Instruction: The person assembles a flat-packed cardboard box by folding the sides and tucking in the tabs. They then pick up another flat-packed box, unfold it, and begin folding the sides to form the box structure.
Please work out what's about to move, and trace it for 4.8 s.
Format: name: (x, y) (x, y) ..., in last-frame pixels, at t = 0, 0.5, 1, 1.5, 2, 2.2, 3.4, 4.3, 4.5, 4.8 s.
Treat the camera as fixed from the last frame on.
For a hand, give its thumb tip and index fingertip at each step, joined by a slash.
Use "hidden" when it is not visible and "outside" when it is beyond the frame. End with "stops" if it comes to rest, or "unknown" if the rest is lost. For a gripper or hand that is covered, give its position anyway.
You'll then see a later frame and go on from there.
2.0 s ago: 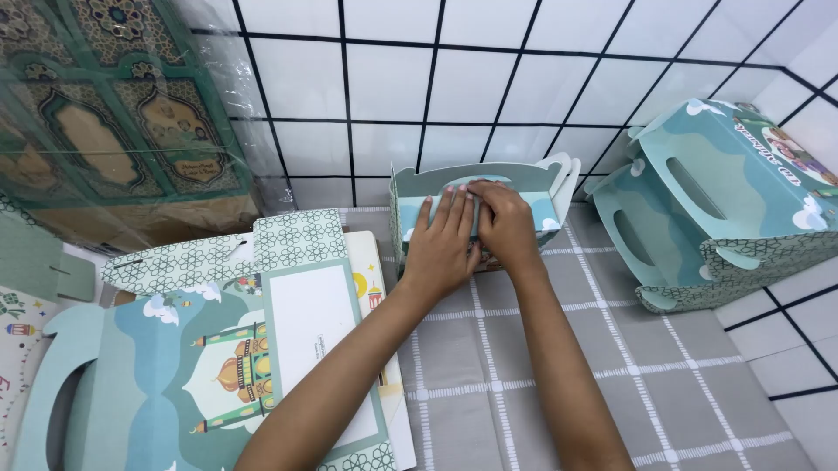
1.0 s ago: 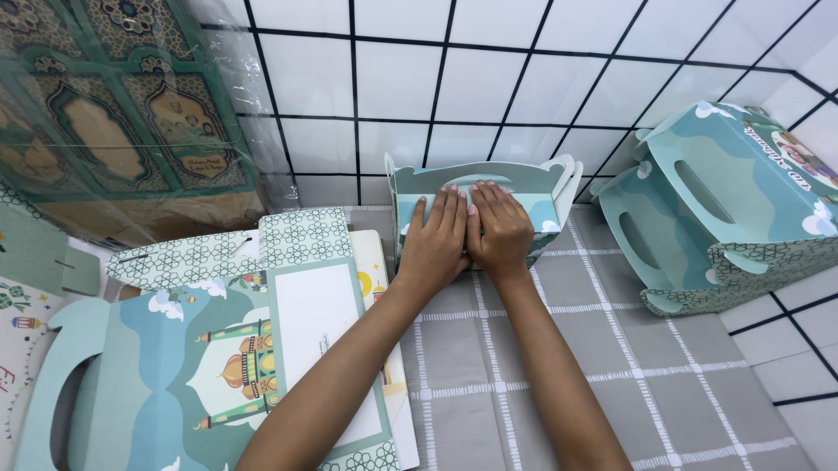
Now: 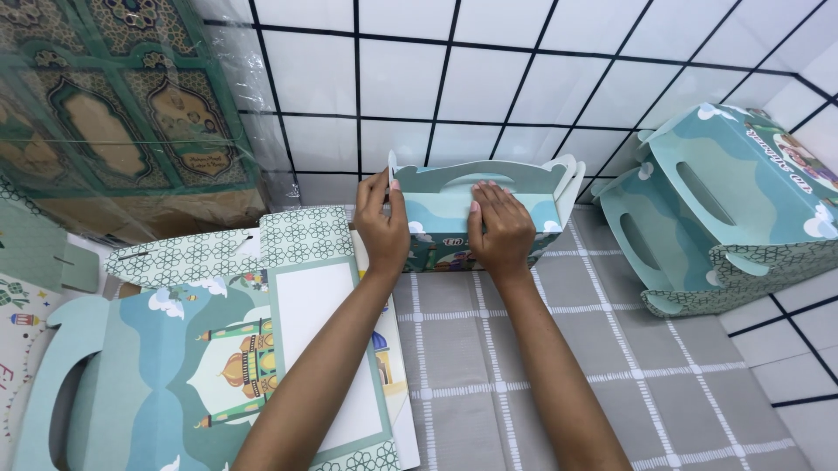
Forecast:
teal Eid Mubarak cardboard gift box with handle: (481, 218) (482, 219) (484, 217) (484, 217) (485, 217) (487, 218) (495, 224) stops
left hand: (394, 185)/(390, 165) (400, 183)/(390, 167) (415, 184)/(400, 157) (414, 192)/(403, 160) (410, 193)/(404, 159) (407, 192)/(405, 159) (416, 196)/(418, 161) (418, 194)/(422, 162) (411, 184)/(423, 161) (417, 179)/(423, 172)

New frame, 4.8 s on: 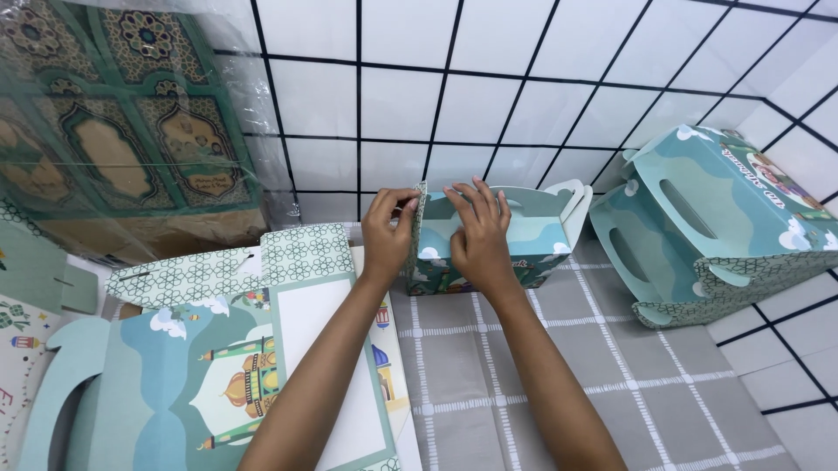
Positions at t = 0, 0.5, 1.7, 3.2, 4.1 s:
teal Eid Mubarak cardboard gift box with handle: (494, 238) (504, 244) (511, 234) (509, 231) (475, 240)
left hand: (415, 199)/(421, 192) (425, 211)/(436, 202) (437, 215)/(442, 190) (434, 216)/(437, 211) (416, 198)/(415, 185)
right hand: (465, 229)/(443, 188) (436, 214)/(443, 226) (449, 212)/(452, 221) (454, 202)/(457, 213) (562, 184)/(569, 168)

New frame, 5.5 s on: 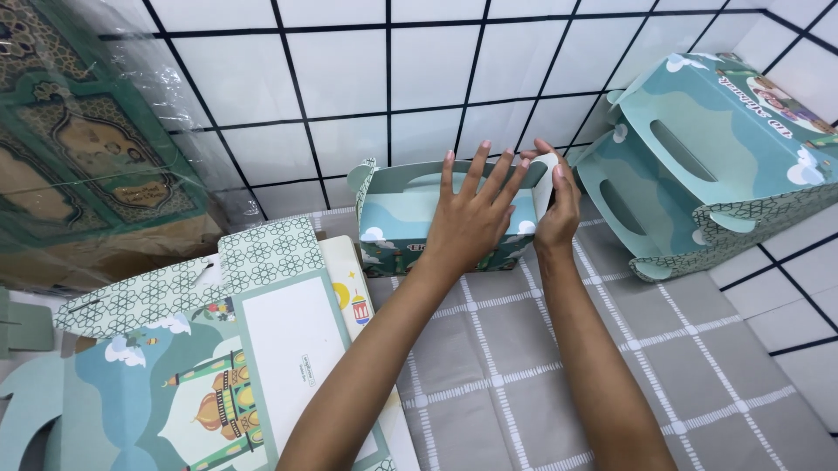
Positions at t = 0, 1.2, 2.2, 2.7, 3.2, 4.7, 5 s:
left hand: (511, 203)/(527, 164) (505, 207)/(524, 166) (469, 170)/(467, 166) (456, 155)/(459, 143) (407, 172)/(399, 148) (385, 164)/(377, 142) (379, 173)/(360, 146)
right hand: (559, 170)/(537, 140) (530, 182)/(509, 154) (525, 186)/(522, 155) (528, 182)/(527, 150) (522, 171)/(512, 150) (529, 176)/(529, 146) (549, 197)/(543, 170)

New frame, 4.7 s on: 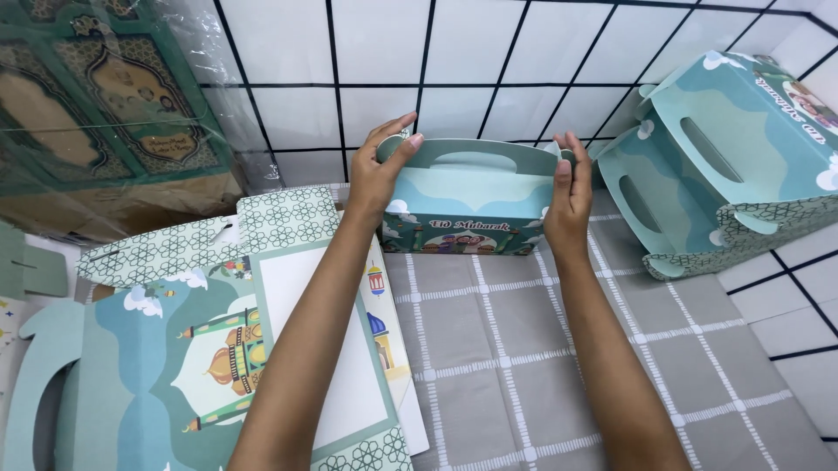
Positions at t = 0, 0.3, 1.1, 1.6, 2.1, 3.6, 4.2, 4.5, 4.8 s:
teal Eid Mubarak cardboard gift box with handle: (469, 199) (476, 201) (489, 202) (492, 201) (495, 201) (518, 194) stops
left hand: (424, 140)/(415, 117) (416, 148)/(396, 121) (446, 225)/(399, 135) (435, 201)/(404, 137) (415, 171)/(407, 144) (450, 209)/(450, 165) (450, 208)/(447, 176) (446, 205)/(441, 185) (448, 201)/(444, 182)
right hand: (567, 163)/(569, 134) (582, 187)/(577, 160) (591, 204)/(553, 196) (592, 207)/(573, 182) (575, 200)/(603, 182) (483, 248)/(489, 200) (462, 261)/(480, 206) (458, 253)/(475, 207) (455, 254)/(472, 208)

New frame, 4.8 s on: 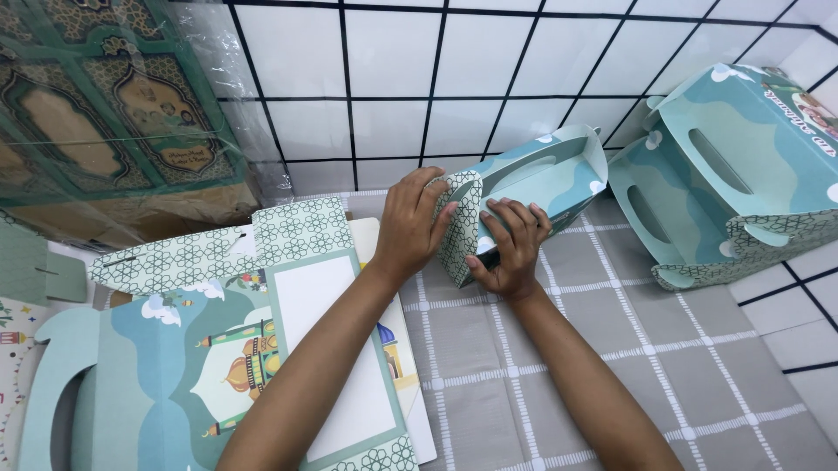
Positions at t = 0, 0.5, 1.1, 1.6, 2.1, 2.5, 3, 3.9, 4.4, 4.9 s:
teal Eid Mubarak cardboard gift box with handle: (521, 199) (512, 204) (511, 205) (509, 207) (503, 211) (486, 214) (490, 213) (502, 213) stops
left hand: (454, 205)/(449, 186) (435, 174)/(441, 177) (435, 177)/(443, 172) (435, 174)/(444, 172) (432, 171)/(437, 167) (410, 160)/(415, 159) (442, 207)/(411, 141) (452, 242)/(428, 152) stops
right hand: (461, 258)/(477, 212) (435, 257)/(444, 221) (432, 255)/(442, 221) (432, 255)/(441, 223) (463, 251)/(476, 207) (482, 231)/(497, 195) (482, 231)/(488, 198) (526, 214)/(523, 171) (522, 215)/(559, 158) (522, 216)/(529, 170)

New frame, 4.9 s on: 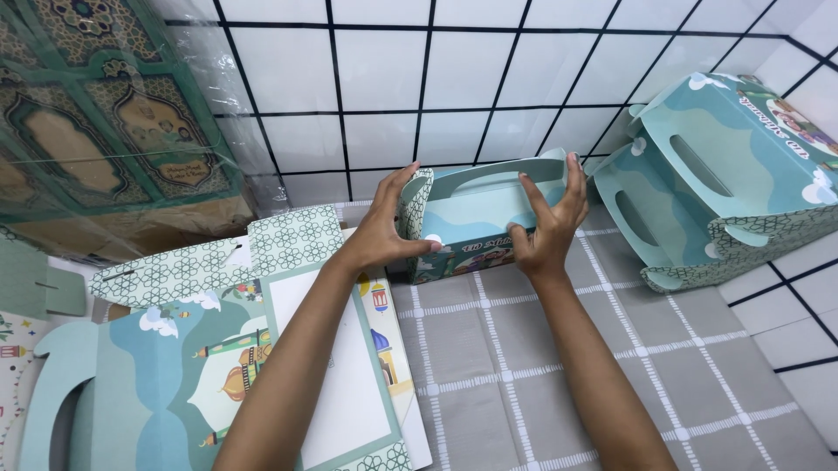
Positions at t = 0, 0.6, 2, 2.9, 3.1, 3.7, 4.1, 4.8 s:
teal Eid Mubarak cardboard gift box with handle: (488, 218) (488, 219) (566, 193) (702, 167) (607, 163) (591, 178) (765, 147) (820, 103)
left hand: (442, 250)/(419, 164) (443, 256)/(416, 160) (508, 280)/(500, 232) (484, 244)/(482, 210) (459, 210)/(485, 193) (495, 186)/(505, 187) (630, 151)/(640, 152) (612, 180)/(609, 139)
right hand: (511, 223)/(516, 179) (512, 222)/(520, 181) (509, 229)/(573, 192) (540, 272)/(552, 200) (501, 273)/(494, 215) (472, 298)/(454, 282) (598, 238)/(632, 206) (712, 136)/(701, 136)

